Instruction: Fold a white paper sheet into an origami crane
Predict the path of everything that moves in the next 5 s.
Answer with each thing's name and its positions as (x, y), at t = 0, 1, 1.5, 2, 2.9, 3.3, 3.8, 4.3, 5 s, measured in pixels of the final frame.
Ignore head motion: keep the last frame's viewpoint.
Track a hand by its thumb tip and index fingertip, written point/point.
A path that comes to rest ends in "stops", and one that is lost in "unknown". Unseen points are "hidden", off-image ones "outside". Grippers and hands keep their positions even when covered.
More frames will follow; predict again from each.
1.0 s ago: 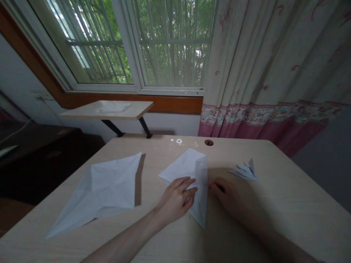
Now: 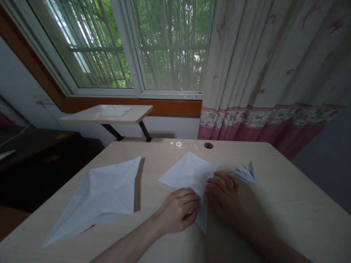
white origami paper sheet: (192, 181) (192, 176) (194, 175) (194, 177) (193, 175) (200, 179) (204, 185) stops
left hand: (198, 210)/(203, 210) (192, 195)/(193, 190) (186, 195)/(193, 190) (199, 219)/(207, 217) (197, 200)/(201, 190) (193, 195)/(195, 187) (192, 196)/(195, 189) (190, 194)/(194, 189) (185, 189)/(190, 188)
right hand: (213, 190)/(206, 189) (215, 186)/(210, 189) (213, 186)/(210, 191) (214, 185)/(209, 189) (216, 191)/(206, 185) (215, 194)/(207, 191) (214, 197)/(206, 192) (211, 199)/(199, 196) (211, 199)/(197, 193)

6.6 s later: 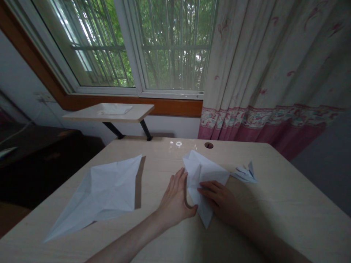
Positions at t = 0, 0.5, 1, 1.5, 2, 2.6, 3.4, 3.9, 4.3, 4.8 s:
white origami paper sheet: (203, 181) (203, 182) (203, 182) (204, 181) (204, 180) (202, 182) (199, 184) stops
left hand: (192, 207)/(189, 174) (197, 217)/(189, 174) (200, 227)/(190, 179) (202, 230)/(191, 178) (187, 190)/(186, 171) (186, 187)/(180, 165) (190, 193)/(192, 188) (195, 196)/(189, 190) (197, 203)/(188, 180) (197, 199)/(185, 176)
right hand: (209, 198)/(198, 192) (209, 198)/(198, 192) (209, 198)/(197, 192) (209, 197)/(197, 192) (209, 197)/(197, 192) (211, 196)/(198, 189) (212, 184)/(208, 174) (213, 183)/(215, 171) (217, 181)/(217, 170) (221, 181)/(218, 170)

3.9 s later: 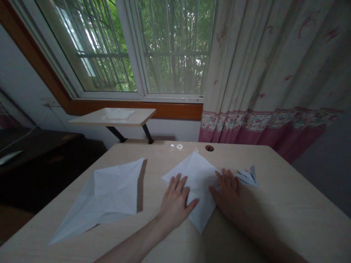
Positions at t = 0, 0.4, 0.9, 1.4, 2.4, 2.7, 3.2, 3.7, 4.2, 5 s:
white origami paper sheet: (198, 187) (198, 187) (198, 188) (196, 190) (191, 197) (190, 199) (190, 198) (195, 196) (198, 195) (199, 201)
left hand: (196, 199)/(190, 193) (198, 207)/(189, 183) (198, 202)/(187, 179) (198, 202)/(186, 177) (176, 180)/(177, 168) (181, 184)/(186, 172) (185, 186)/(188, 177) (187, 189)/(190, 181) (190, 194)/(195, 185) (196, 200)/(198, 193)
right hand: (214, 186)/(216, 173) (218, 184)/(218, 173) (222, 184)/(219, 173) (221, 187)/(215, 180) (212, 213)/(201, 195) (209, 213)/(197, 198) (203, 214)/(193, 202) (206, 199)/(199, 193) (221, 202)/(201, 189) (207, 202)/(199, 187)

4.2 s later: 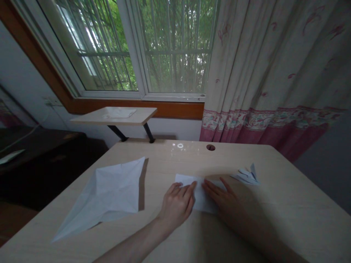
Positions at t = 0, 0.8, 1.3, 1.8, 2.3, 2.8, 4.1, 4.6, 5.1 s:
white origami paper sheet: (199, 194) (200, 200) (200, 199) (200, 198) (200, 198) (200, 198) (201, 196) (203, 196) (208, 211)
left hand: (191, 193)/(197, 184) (197, 199)/(200, 192) (196, 197)/(201, 185) (196, 197)/(199, 183) (196, 197)/(194, 180) (196, 197)/(188, 177) (197, 210)/(201, 204) (195, 199)/(198, 192) (192, 204)/(200, 200)
right hand: (222, 201)/(202, 188) (209, 201)/(200, 186) (207, 201)/(201, 184) (207, 201)/(202, 183) (206, 200)/(206, 180) (206, 200)/(212, 178) (212, 197)/(207, 183) (223, 202)/(211, 192) (232, 196)/(232, 188)

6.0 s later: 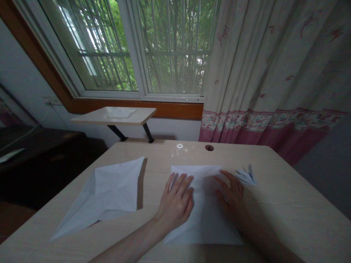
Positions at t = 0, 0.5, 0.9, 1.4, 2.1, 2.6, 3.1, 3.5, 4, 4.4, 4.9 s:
white origami paper sheet: (202, 203) (201, 203) (202, 200) (204, 198) (204, 198) (204, 198) (207, 204) (204, 206) (198, 208) stops
left hand: (192, 197)/(195, 190) (194, 206)/(198, 199) (199, 211)/(199, 194) (203, 224)/(199, 192) unknown
right hand: (220, 189)/(215, 179) (216, 194)/(210, 188) (219, 191)/(213, 181) (225, 187)/(220, 176) (225, 187)/(224, 178) (225, 182)/(229, 177) (222, 187)/(220, 184) (221, 191)/(216, 182) (214, 198)/(207, 188) (209, 209)/(202, 196) (208, 215)/(198, 202)

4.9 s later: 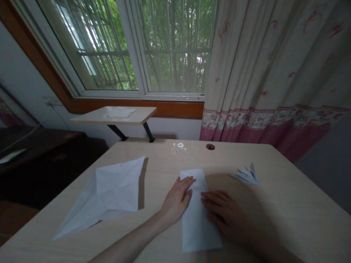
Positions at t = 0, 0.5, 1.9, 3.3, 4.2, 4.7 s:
white origami paper sheet: (197, 207) (200, 208) (202, 203) (201, 203) (201, 204) (203, 201)
left hand: (190, 191)/(197, 181) (193, 195)/(195, 187) (197, 206)/(201, 192) (197, 203)/(195, 183) (195, 202)/(198, 188) (197, 200)/(200, 194)
right hand: (210, 214)/(199, 202) (211, 211)/(203, 198) (215, 209)/(203, 192) (211, 210)/(204, 189) (213, 226)/(204, 196) (216, 217)/(207, 211)

